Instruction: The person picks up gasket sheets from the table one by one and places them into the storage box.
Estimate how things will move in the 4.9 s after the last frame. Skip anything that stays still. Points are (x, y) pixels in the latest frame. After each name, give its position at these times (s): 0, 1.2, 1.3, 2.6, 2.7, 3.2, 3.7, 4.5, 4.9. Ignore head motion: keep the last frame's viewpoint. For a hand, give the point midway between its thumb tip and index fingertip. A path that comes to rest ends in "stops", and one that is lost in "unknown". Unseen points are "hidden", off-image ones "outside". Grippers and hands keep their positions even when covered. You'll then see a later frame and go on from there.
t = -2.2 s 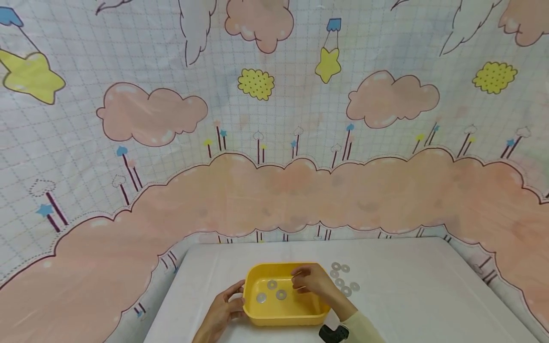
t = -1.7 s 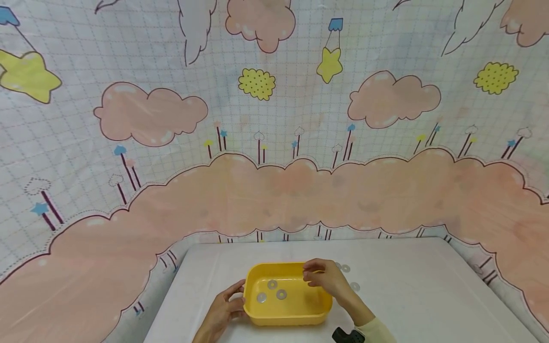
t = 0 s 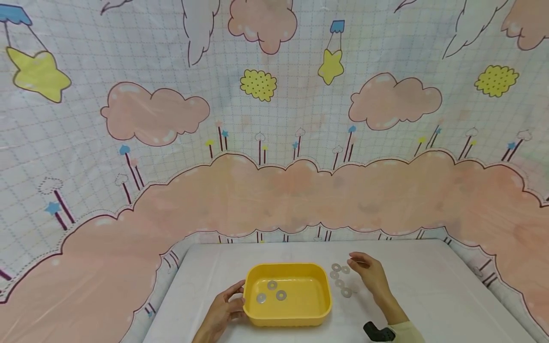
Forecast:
right hand: (343, 257) (342, 262) (342, 263) (341, 270) (341, 270) (342, 272) (344, 270) (349, 268) (348, 266)

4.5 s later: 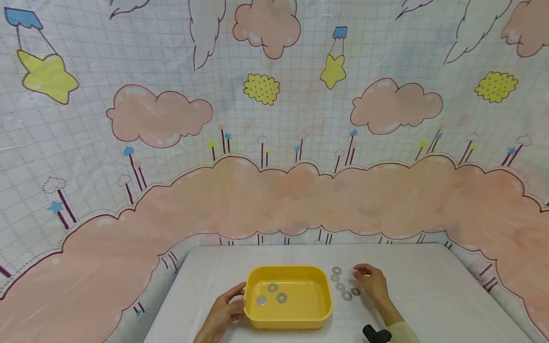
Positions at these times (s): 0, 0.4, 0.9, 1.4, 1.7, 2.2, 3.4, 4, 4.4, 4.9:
silver metal washer: (356, 273) (354, 272) (344, 267) (333, 264) (324, 265) (309, 269) (279, 284) (275, 297) (275, 301) (278, 308)
right hand: (349, 271) (348, 269) (340, 265) (329, 262) (320, 262) (305, 265) (276, 282) (271, 293) stops

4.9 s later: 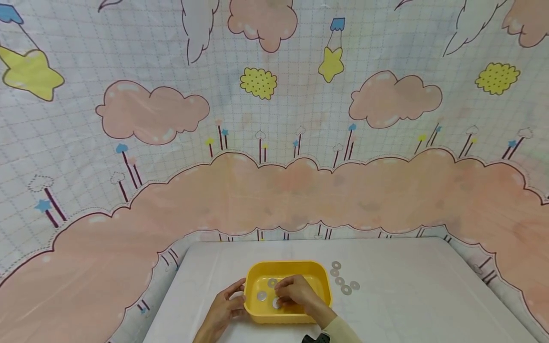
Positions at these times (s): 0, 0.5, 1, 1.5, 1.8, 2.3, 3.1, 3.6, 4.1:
right hand: (269, 291) (278, 279) (293, 269) (317, 262) (327, 261) (342, 265) (351, 274) (352, 282) (350, 284)

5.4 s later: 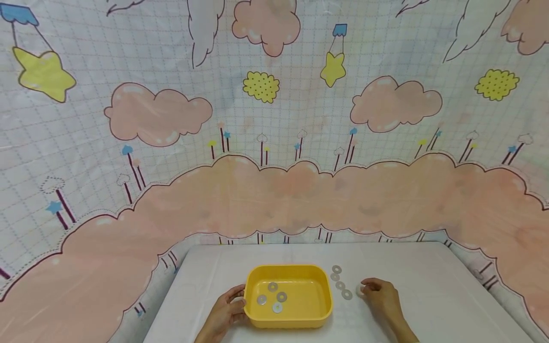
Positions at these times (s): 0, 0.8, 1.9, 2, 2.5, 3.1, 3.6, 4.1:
silver metal washer: (360, 290) (354, 275) (324, 272) (322, 272) (309, 275) (300, 278) (296, 282) (284, 286)
right hand: (357, 287) (349, 272) (320, 268) (318, 269) (306, 271) (296, 273) (292, 277) (292, 278)

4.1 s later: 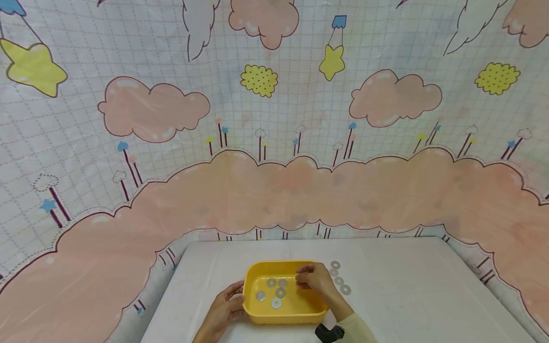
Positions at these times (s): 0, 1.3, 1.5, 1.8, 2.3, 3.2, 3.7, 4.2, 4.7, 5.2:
right hand: (291, 274) (319, 262) (325, 261) (329, 261) (335, 257) (334, 259) (332, 262) (331, 262) (334, 265) (341, 263)

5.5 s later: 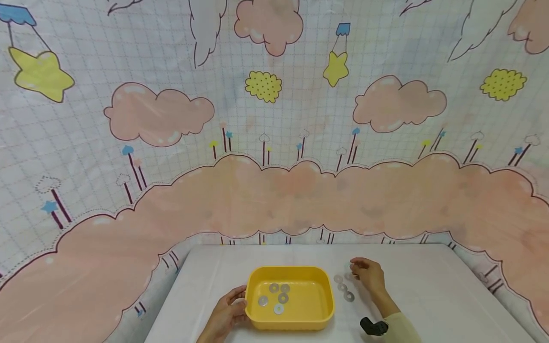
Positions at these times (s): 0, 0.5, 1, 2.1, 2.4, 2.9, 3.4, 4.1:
silver metal washer: (348, 267) (345, 262) (340, 261) (320, 276) (314, 281) (305, 284) (297, 289) (295, 300)
right hand: (346, 264) (342, 260) (336, 257) (316, 271) (309, 276) (300, 280) (293, 286) (290, 291)

